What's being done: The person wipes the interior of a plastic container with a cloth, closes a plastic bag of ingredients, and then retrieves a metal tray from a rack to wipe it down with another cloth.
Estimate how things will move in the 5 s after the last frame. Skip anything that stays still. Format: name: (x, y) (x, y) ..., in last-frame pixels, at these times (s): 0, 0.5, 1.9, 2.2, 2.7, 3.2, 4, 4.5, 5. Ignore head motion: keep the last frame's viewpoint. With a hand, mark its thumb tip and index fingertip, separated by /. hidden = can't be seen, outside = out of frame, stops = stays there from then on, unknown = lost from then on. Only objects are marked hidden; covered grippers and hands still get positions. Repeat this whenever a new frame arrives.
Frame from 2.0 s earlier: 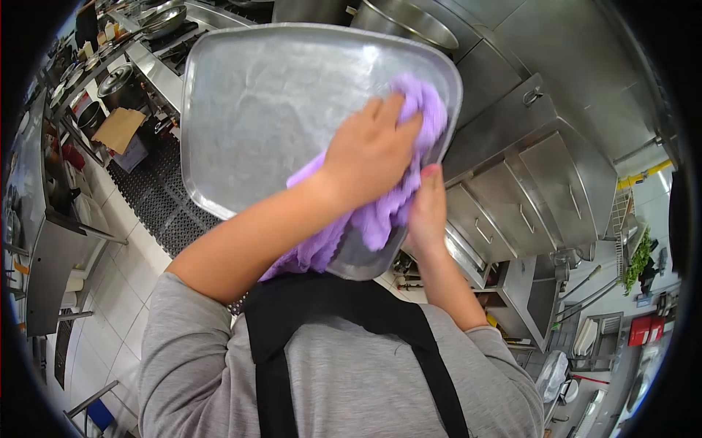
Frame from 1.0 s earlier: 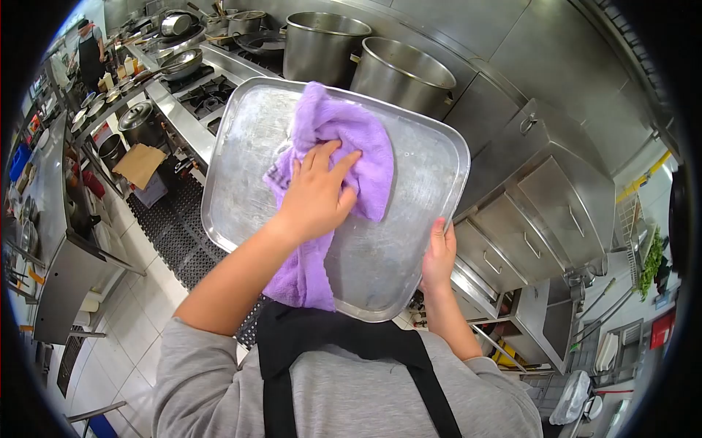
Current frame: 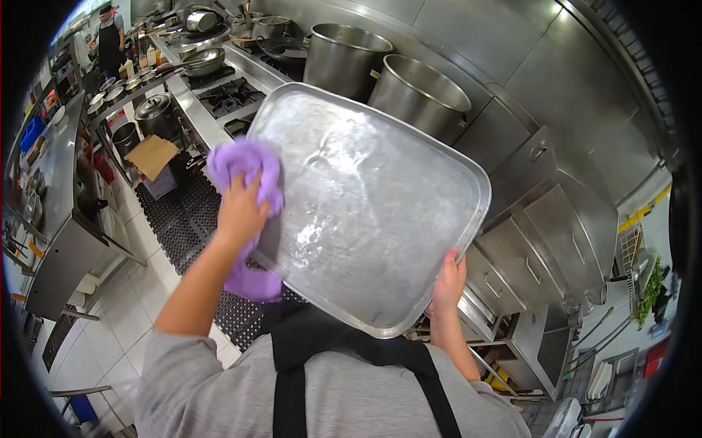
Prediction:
rectangular metal tray: (356, 203) (327, 184) (337, 220) (356, 230) (396, 228) (373, 212) (410, 120) (398, 88) (392, 90)
purple cloth: (247, 197) (334, 242) (394, 270) (402, 269) (360, 251) (367, 262) (421, 239) (450, 229) (326, 240)
left hand: (264, 202)/(260, 176) (331, 261)/(340, 252) (256, 173)/(243, 142) (261, 199)/(259, 178) (305, 196)/(311, 171) (279, 204)/(280, 184) (263, 148)/(258, 123) (252, 123)/(258, 98) (269, 152)/(287, 137)
right hand: (454, 249)/(447, 235) (437, 232)/(427, 218) (456, 242)/(440, 237) (462, 238)/(470, 224) (352, 199)/(363, 167) (348, 240)/(364, 210) (422, 229)/(422, 212) (440, 226)/(440, 210) (312, 210)/(301, 196)

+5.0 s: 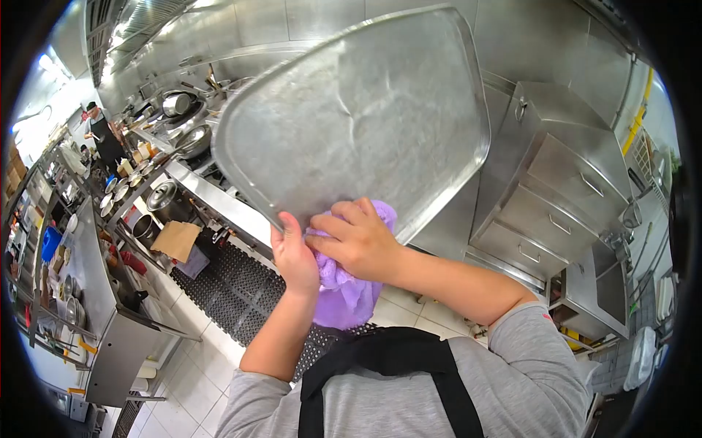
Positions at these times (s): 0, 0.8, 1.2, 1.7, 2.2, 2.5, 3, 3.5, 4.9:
rectangular metal tray: (356, 126) (369, 196) (383, 164) (366, 126) (379, 128) (414, 154) (501, 286) (562, 399) (600, 416)
purple cloth: (349, 268) (397, 206) (389, 234) (396, 242) (456, 202) (479, 239) (518, 372) outside hidden
left hand: (278, 214)/(289, 196) (303, 251)/(299, 231) (300, 243)/(296, 219) (271, 224)/(267, 202) (267, 203)/(268, 189) (341, 216)/(321, 187) (448, 308)/(459, 283) (553, 380)/(555, 373) (572, 419)/(590, 390)
right hand: (330, 248)/(316, 240) (407, 117)/(405, 102) (372, 222)/(378, 179) (386, 245)/(382, 223) (450, 188)/(448, 183) (454, 222)/(456, 223) (509, 348)/(508, 349) outside unknown

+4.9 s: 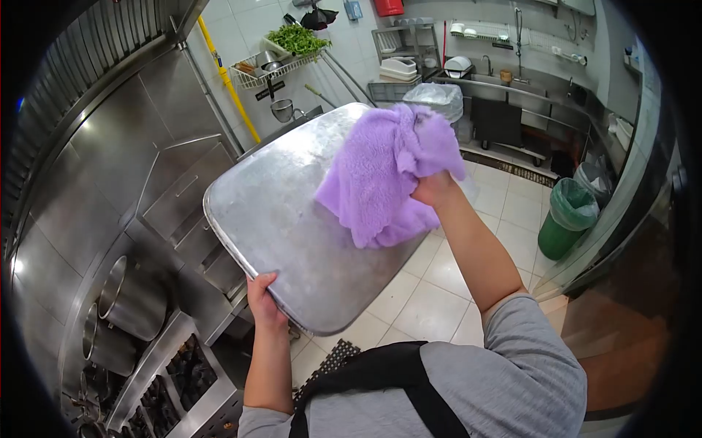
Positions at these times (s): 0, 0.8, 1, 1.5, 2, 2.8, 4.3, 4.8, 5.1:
rectangular metal tray: (318, 219) (367, 205) (367, 234) (396, 225) (384, 175) (396, 163) (460, 214) (381, 241) (360, 224)
purple cloth: (389, 170) (355, 246) (445, 218) (384, 221) (376, 239) (482, 202) (407, 232) (394, 250) (438, 239)
left hand: (271, 276)/(263, 249) (320, 320)/(308, 282) (349, 346)/(338, 311) (360, 320)/(357, 292) (338, 258)/(322, 226) (361, 252)/(352, 217) (400, 281)/(396, 252) (362, 254)/(365, 240) (306, 250)/(336, 238)
right hand: (417, 140)/(392, 134) (329, 230)/(339, 191) (417, 137)/(417, 133) (366, 212)/(367, 183) (380, 225)/(398, 187) (445, 184)/(450, 176) (396, 215)/(399, 205) (379, 264)/(382, 259) (414, 220)/(417, 220)

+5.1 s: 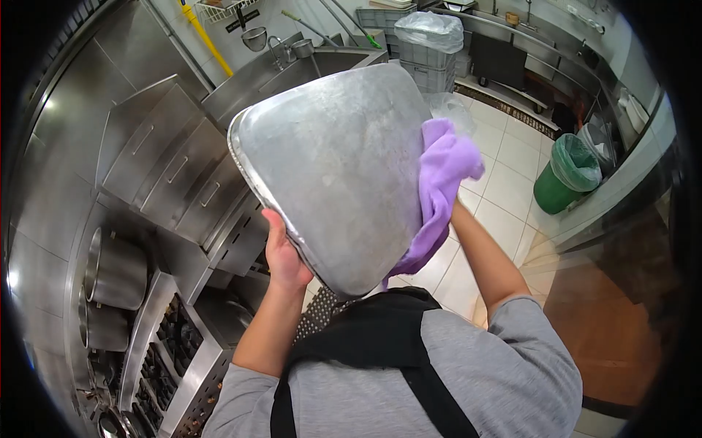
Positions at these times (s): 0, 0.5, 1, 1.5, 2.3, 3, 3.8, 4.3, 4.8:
rectangular metal tray: (335, 170) (331, 162) (232, 274) (195, 302) (185, 272) (266, 261) (467, 402) outside hidden
purple cloth: (439, 192) (438, 207) (443, 225) (178, 36) (120, 125) (109, 112) hidden hidden hidden
left hand: (263, 210)/(304, 188) (241, 223)/(282, 196) (194, 307)/(208, 300) (193, 315)/(200, 315) (181, 292)/(188, 298) (248, 267)/(254, 265) (470, 364)/(477, 361) outside unknown
right hand: (407, 164)/(411, 163) (417, 174)/(421, 176) (443, 187)/(446, 183) (183, 7)/(181, 0) (134, 79)/(136, 75) (273, 268)/(280, 252) (454, 421)/(460, 426) outside unknown

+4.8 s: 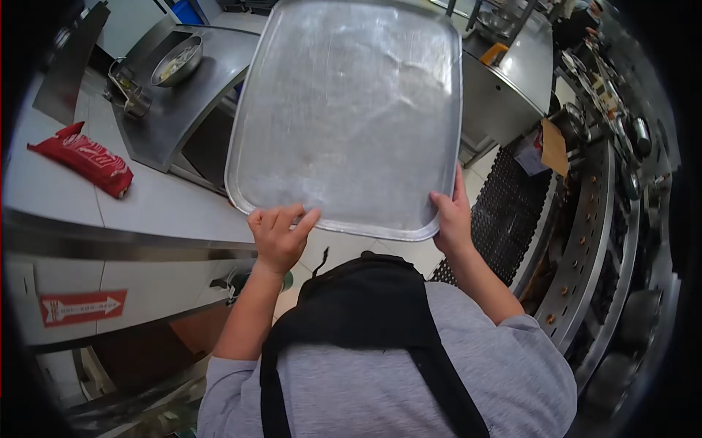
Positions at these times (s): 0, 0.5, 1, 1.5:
rectangular metal tray: (349, 115) (308, 23) outside outside
left hand: (303, 219)/(312, 213) (269, 92)/(259, 87) (273, 13)/(256, 14) (293, 11)/(286, 9)
right hand: (433, 197)/(447, 159) (382, 53)/(387, 44) (361, 4)/(363, 2) outside

